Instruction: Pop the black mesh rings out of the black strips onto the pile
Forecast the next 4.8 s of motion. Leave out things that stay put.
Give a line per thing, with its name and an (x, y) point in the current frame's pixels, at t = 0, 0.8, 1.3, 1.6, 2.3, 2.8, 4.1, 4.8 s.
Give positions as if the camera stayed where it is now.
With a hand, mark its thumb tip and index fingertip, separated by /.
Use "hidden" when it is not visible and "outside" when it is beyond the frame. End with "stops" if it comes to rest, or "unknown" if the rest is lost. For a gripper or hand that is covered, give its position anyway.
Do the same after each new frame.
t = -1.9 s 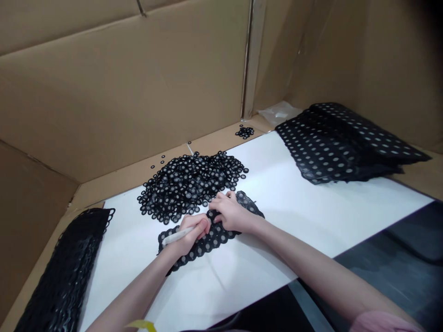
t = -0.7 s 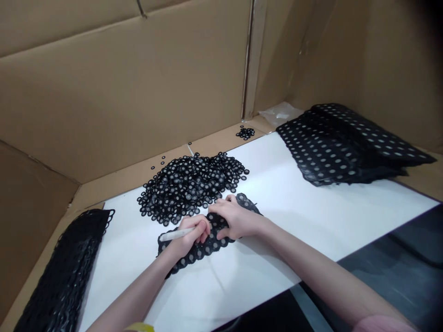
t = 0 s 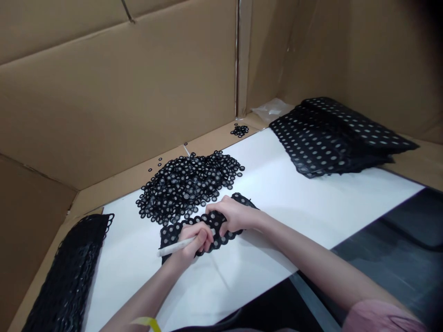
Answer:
white pen-shaped tool: (181, 244) (187, 242) (188, 241) (188, 244) (188, 247) (189, 247) (192, 250) (192, 254)
left hand: (207, 230)/(211, 244) (214, 232)/(210, 250) (211, 231)/(207, 250) (215, 235)/(210, 254) (211, 231)/(213, 245) (210, 236)/(213, 253) (217, 242)/(213, 260) (222, 247)/(215, 264)
right hand: (220, 235)/(210, 219) (222, 233)/(217, 223) (222, 232)/(219, 223) (222, 231)/(217, 224) (226, 247)/(213, 224) stops

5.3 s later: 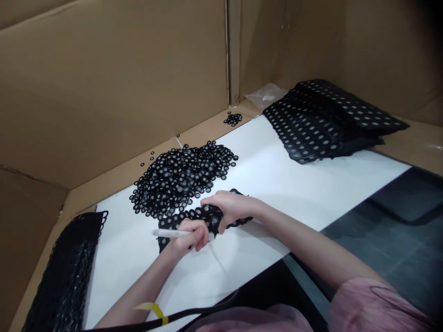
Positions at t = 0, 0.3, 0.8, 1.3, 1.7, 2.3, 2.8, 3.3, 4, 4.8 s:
white pen-shaped tool: (182, 234) (169, 223) (172, 224) (174, 229) (175, 227) (175, 228) (169, 228) (176, 236) (177, 234) (170, 233)
left hand: (206, 228)/(205, 246) (188, 212)/(190, 227) (189, 212)/(195, 224) (197, 215)/(195, 231) (198, 216)/(196, 232) (199, 216)/(198, 231) (188, 217)/(193, 232) (197, 222)/(198, 239) (203, 226)/(200, 244) (190, 222)/(193, 240)
right hand: (221, 234)/(207, 213) (212, 230)/(208, 209) (207, 216)/(206, 210) (209, 217)/(208, 211) (210, 217)/(209, 210) (208, 218)/(208, 210) (212, 231)/(201, 211) (212, 230)/(203, 214) (212, 229)/(199, 209) (214, 239)/(201, 219)

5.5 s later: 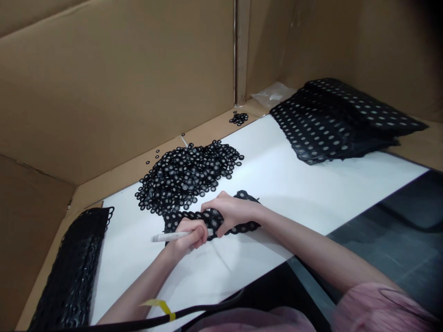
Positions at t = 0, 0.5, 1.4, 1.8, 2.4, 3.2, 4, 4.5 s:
white pen-shaped tool: (181, 236) (185, 236) (181, 231) (171, 216) (175, 218) (177, 220) (168, 216) (170, 216)
left hand: (205, 226)/(204, 245) (211, 233)/(205, 251) (203, 226)/(203, 243) (186, 203)/(191, 215) (193, 203)/(195, 218) (197, 208)/(195, 223) (184, 204)/(188, 217) (184, 201)/(191, 211)
right hand: (220, 238)/(205, 216) (220, 238)/(205, 219) (221, 235)/(206, 216) (202, 207)/(203, 203) (206, 204)/(205, 204) (205, 205)/(205, 206) (207, 213)/(206, 205) (205, 203)/(205, 204)

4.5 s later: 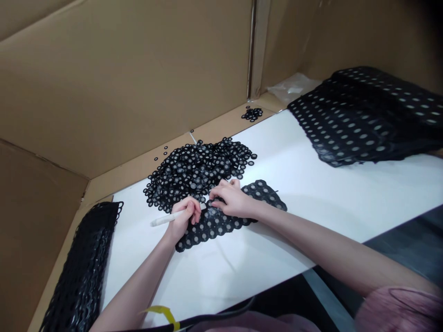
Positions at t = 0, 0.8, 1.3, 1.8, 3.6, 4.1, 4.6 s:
white pen-shaped tool: (178, 215) (182, 216) (178, 215) (176, 216) hidden (188, 210) (185, 223)
left hand: (193, 201)/(199, 211) (202, 204)/(203, 210) (196, 204)/(199, 211) (192, 204)/(197, 212) unknown
right hand: (213, 203)/(214, 204) (213, 214)/(213, 202) (214, 212)/(215, 201) (216, 210)/(215, 202) unknown

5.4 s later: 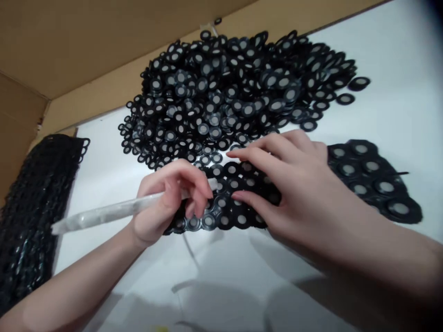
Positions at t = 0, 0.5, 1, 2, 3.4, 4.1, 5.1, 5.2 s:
white pen-shaped tool: (135, 206) (140, 236) (161, 244) (166, 224) (164, 217) (154, 237) (166, 266) (166, 263)
black strip of mesh rings: (260, 192) (255, 192) (256, 197) (265, 207) (264, 204) (254, 195) (271, 217) (272, 218)
left hand: (181, 179)/(208, 196) (182, 217)/(220, 215) (224, 232)/(227, 230) (236, 209)/(210, 228) (237, 207)/(206, 223) (224, 216)/(209, 234) (248, 249)/(224, 258) (251, 250)/(219, 263)
right hand: (238, 184)/(230, 162) (236, 181)/(233, 167) (239, 184)/(240, 178) (244, 183)/(225, 163) (241, 182)/(223, 158) (237, 208)/(225, 160) (246, 215)/(270, 202) (246, 214)/(270, 201)

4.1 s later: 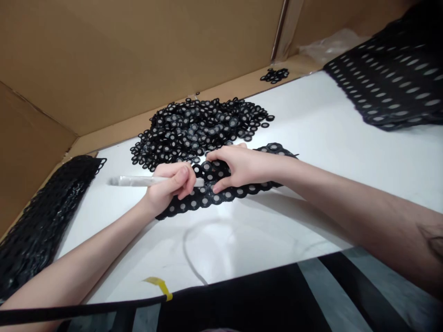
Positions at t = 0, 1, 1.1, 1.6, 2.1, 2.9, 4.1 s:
white pen-shaped tool: (156, 182) (161, 198) (161, 195) (165, 195) (155, 190) (163, 202) (159, 179)
left hand: (191, 167)/(188, 192) (203, 182)/(197, 207) (205, 182)/(194, 209) (208, 186)/(196, 212) (194, 181)/(191, 212) (211, 195)/(195, 223) (189, 162)/(195, 180)
right hand: (211, 190)/(203, 161) (216, 193)/(226, 176) (217, 193)/(226, 176) (215, 196)/(222, 181) (218, 208)/(227, 183) (220, 209)/(225, 186) (209, 168)/(209, 167)

